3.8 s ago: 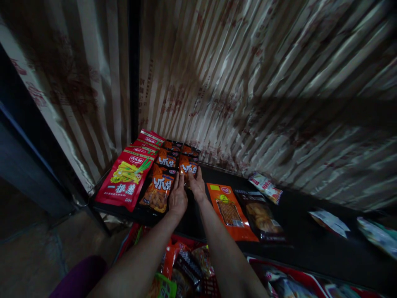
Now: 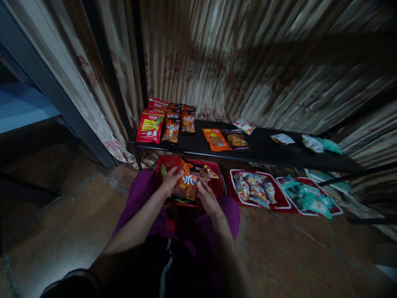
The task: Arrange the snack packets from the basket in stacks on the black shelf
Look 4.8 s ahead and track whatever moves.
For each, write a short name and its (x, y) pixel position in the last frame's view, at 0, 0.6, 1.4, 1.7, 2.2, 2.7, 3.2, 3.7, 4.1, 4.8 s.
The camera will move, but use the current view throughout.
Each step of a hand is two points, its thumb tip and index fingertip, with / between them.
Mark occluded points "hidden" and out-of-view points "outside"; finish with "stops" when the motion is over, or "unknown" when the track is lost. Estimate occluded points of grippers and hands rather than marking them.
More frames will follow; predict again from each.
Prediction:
orange and black snack packet: (188, 183) (187, 184) (185, 186) (185, 185) (192, 181) (190, 176) (181, 168) (182, 168) (186, 167) (182, 176)
left hand: (186, 171)/(184, 168) (182, 172)/(181, 171) (180, 159)/(178, 166) (182, 163)/(182, 165) (189, 179)/(189, 175) (187, 175)/(184, 171) (180, 168)/(177, 166) (180, 168)/(178, 167) (181, 169)/(176, 163) (172, 150)/(174, 152)
right hand: (198, 182)/(196, 175) (198, 166)/(199, 168) (195, 161)/(196, 166) (198, 160)/(199, 165) (201, 156)/(204, 162) (202, 158)/(201, 160) (187, 183)/(189, 177) (185, 186)/(189, 176) (187, 185)/(194, 174) (188, 190)/(191, 181)

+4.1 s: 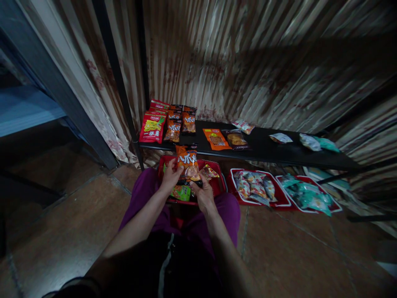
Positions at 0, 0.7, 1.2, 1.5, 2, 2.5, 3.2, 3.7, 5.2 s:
orange and black snack packet: (189, 165) (185, 173) (192, 170) (194, 169) (193, 169) (193, 171) (190, 173) (188, 174) (191, 179)
left hand: (184, 166)/(179, 160) (175, 148)/(177, 150) (178, 150)/(176, 150) (178, 151)/(178, 154) (177, 152)/(173, 156) (176, 153)/(170, 157) (181, 155)/(177, 156) (182, 157)/(178, 156) (191, 173)/(189, 169)
right hand: (190, 182)/(196, 171) (191, 187)/(194, 178) (200, 183)/(199, 180) (205, 188)/(203, 177) (205, 190)/(200, 179) (205, 182)/(206, 184) (200, 188)/(201, 192) (201, 188)/(202, 183) unknown

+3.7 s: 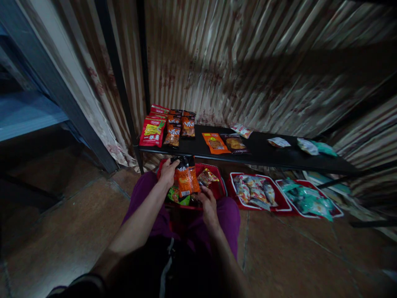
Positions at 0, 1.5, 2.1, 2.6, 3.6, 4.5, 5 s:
orange and black snack packet: (187, 177) (190, 183) (185, 173) (186, 174) (189, 176) (194, 177) (197, 176)
left hand: (181, 161)/(178, 160) (190, 177)/(188, 172) (184, 168)/(181, 166) (185, 171)/(182, 167) (187, 174)/(184, 168) (184, 178)/(185, 173) (187, 180)/(187, 175)

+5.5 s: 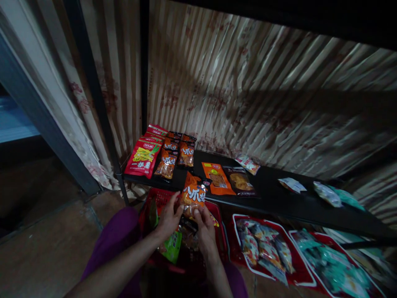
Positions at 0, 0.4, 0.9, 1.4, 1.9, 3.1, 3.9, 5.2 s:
orange and black snack packet: (194, 199) (194, 167) (187, 163) stops
left hand: (182, 206)/(180, 193) (187, 179)/(186, 165) (182, 178)/(183, 166) (184, 181)/(187, 168) (185, 182)/(187, 168) (185, 181)/(187, 167) (161, 179)/(165, 167) (164, 179)/(164, 165)
right hand: (196, 209)/(197, 202) (195, 174)/(196, 171) unknown

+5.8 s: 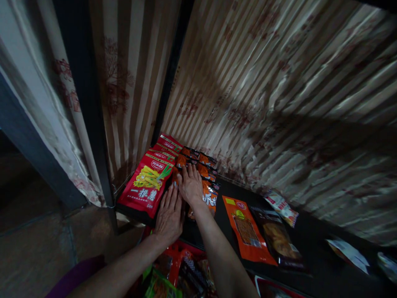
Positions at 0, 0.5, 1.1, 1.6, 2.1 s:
orange and black snack packet: (177, 184) (178, 184) (178, 195) stops
left hand: (180, 210)/(182, 191) (179, 209)/(182, 190) (186, 244)/(197, 234) unknown
right hand: (179, 175)/(182, 166) (179, 174)/(183, 165) outside/(207, 277) unknown

